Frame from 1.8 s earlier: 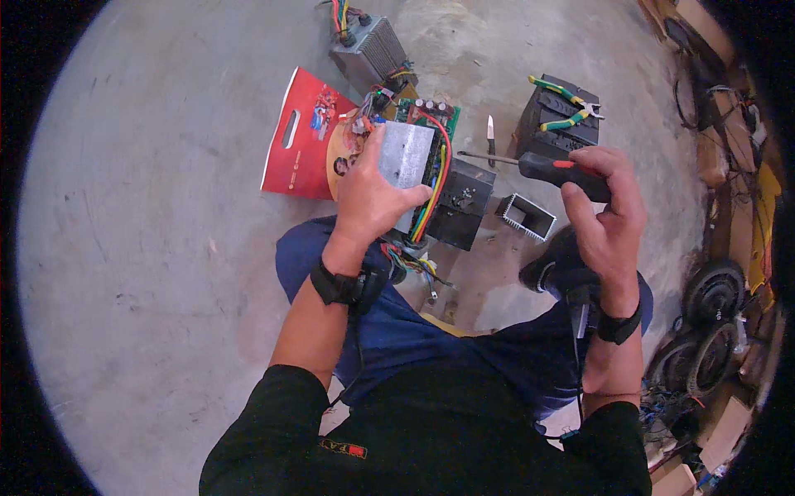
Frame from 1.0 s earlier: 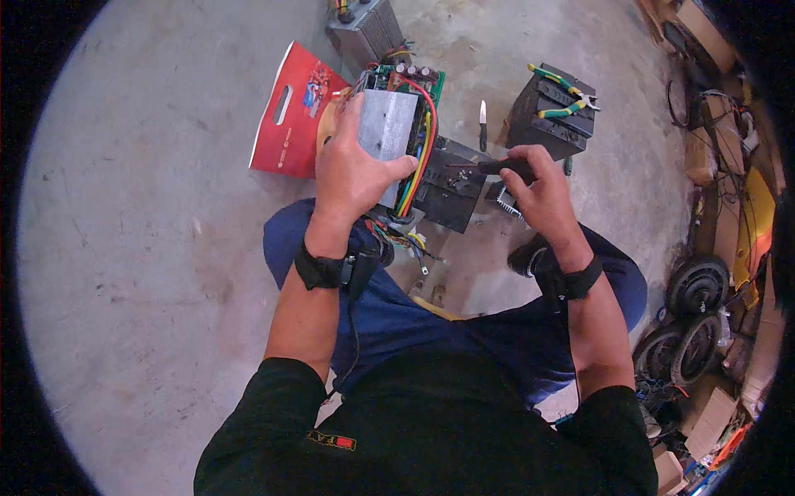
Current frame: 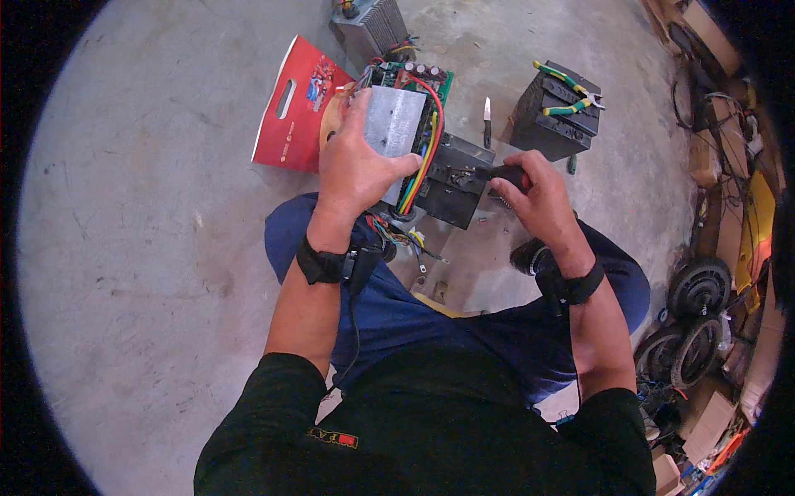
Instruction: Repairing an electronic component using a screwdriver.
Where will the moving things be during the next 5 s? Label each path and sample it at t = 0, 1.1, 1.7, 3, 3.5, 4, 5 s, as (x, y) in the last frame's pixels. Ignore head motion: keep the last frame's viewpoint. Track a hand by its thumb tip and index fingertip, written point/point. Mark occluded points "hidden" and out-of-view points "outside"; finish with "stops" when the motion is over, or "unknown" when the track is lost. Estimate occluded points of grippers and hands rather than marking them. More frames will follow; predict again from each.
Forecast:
black and red screwdriver: (501, 175) (499, 172) (498, 165) (495, 174) (500, 169) (496, 166) (529, 142)
right hand: (495, 184)/(508, 164) (497, 179)/(509, 162) (493, 176)/(507, 157) (488, 187)/(503, 164) (495, 183)/(511, 161) (491, 177)/(505, 157) (537, 147)/(553, 134)

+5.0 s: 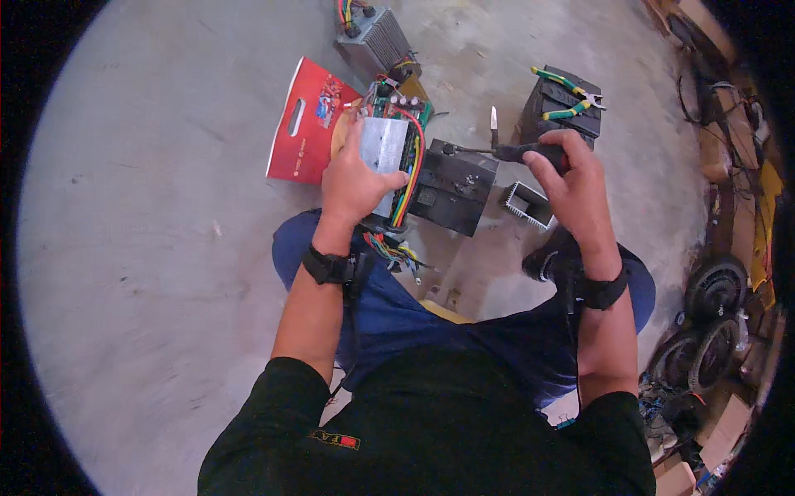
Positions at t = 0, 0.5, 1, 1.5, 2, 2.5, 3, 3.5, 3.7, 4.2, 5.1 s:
circuit board with aluminum heat sink and colored wires: (390, 159) (384, 164) (488, 201) (530, 199) (530, 196) (530, 197) (534, 188) stops
black and red screwdriver: (519, 154) (561, 127) (591, 136) (609, 154) (611, 152) (608, 148) stops
left hand: (401, 176)/(360, 121) (390, 181)/(358, 131) (491, 225)/(469, 155) (525, 227)/(514, 169) (528, 222)/(511, 165) (526, 219)/(515, 160) (529, 208)/(520, 152) (532, 204)/(520, 148) (537, 200)/(521, 145) (541, 199)/(521, 142) (536, 206)/(516, 151)
right hand: (527, 159)/(543, 144) (573, 128)/(588, 120) (599, 139)/(616, 129) (617, 164)/(635, 153) (620, 163)/(635, 156) (617, 158)/(635, 149) stops

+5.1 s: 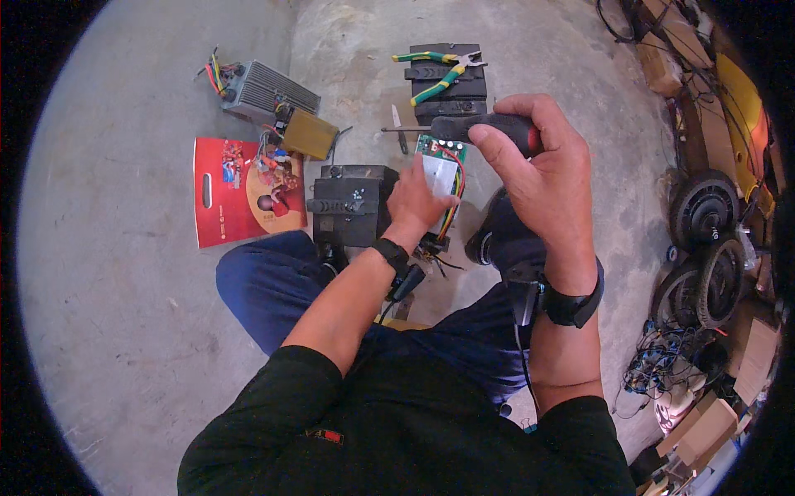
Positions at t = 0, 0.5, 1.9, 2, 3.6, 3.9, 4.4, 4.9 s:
black and red screwdriver: (464, 129) (464, 130) (467, 131) (468, 132) (456, 145) (455, 144) (457, 133) (460, 137)
left hand: (454, 202)/(415, 154) (450, 209)/(413, 163) (433, 198)/(394, 163) (428, 195)/(388, 164) (345, 189)/(347, 187) (344, 191)/(348, 187) (415, 192)/(394, 162) (457, 210)/(414, 160)

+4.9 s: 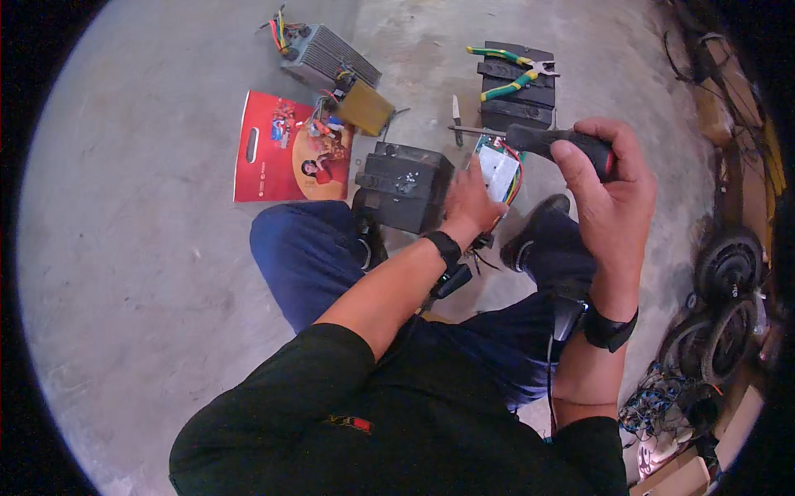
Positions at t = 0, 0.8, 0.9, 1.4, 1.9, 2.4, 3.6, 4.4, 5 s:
circuit board with aluminum heat sink and colored wires: (496, 177) (507, 185) (510, 189) (371, 181) (298, 175) (292, 171) (292, 165) (291, 167) hidden
black and red screwdriver: (537, 140) (536, 137) (540, 136) (548, 107) (378, 154) (339, 160) (340, 154) (337, 157) (333, 160)
left hand: (503, 213)/(470, 155) (508, 214)/(479, 152) (510, 220)/(479, 153) (363, 206)/(338, 135) (303, 195)/(261, 151) (303, 193)/(264, 153) (307, 187)/(263, 148) (305, 187)/(262, 150) unknown
right hand: (556, 144)/(577, 131) (563, 137)/(579, 128) (567, 136)/(581, 125) (609, 112)/(599, 101) (416, 145)/(418, 124) (363, 174)/(370, 137) (359, 174)/(369, 136) (355, 181)/(369, 140) (361, 182)/(348, 143)

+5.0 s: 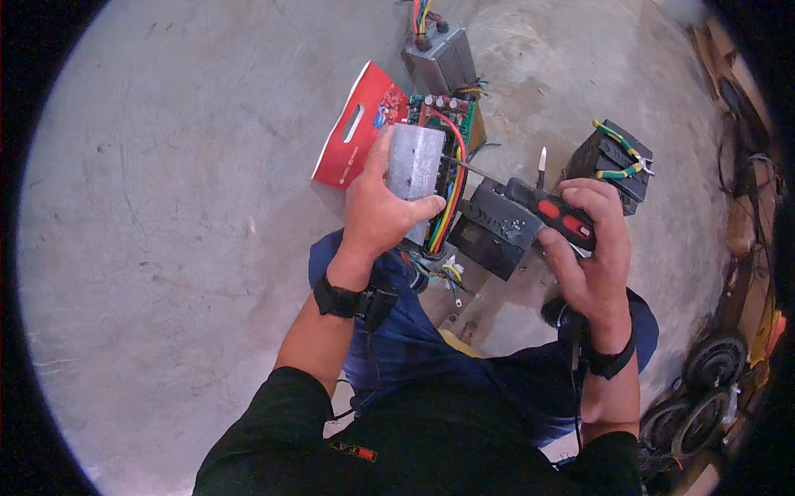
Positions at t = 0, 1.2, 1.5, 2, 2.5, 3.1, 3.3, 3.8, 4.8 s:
black and red screwdriver: (532, 198) (535, 207) (534, 204) (533, 213) (530, 209) (539, 212) (537, 210) stops
right hand: (548, 230)/(566, 194) (547, 238)/(574, 194) (545, 238)/(575, 193) (550, 241)/(578, 195) (545, 247)/(562, 195) (552, 236)/(579, 183) stops

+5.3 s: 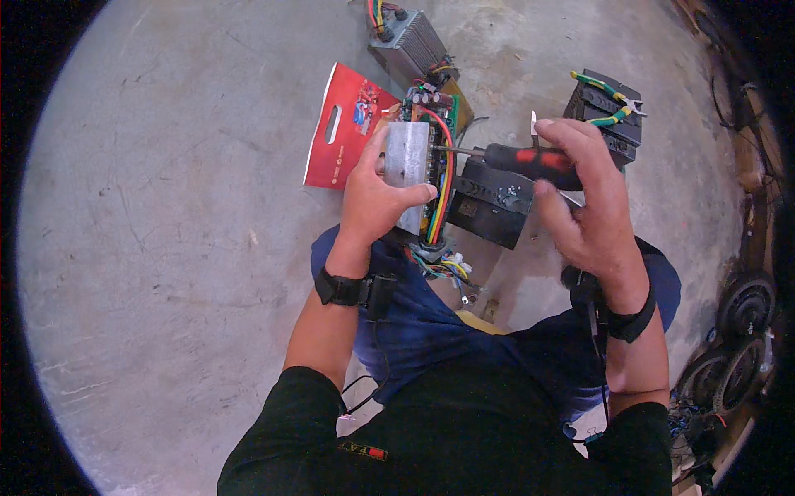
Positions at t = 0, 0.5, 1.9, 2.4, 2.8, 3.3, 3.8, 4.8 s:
right hand: (529, 190)/(541, 126) (537, 190)/(541, 128) (534, 188)/(542, 120) (532, 180)/(550, 111) (539, 178)/(546, 120) (541, 166)/(550, 120) (536, 165)/(554, 114) (540, 165)/(545, 124)

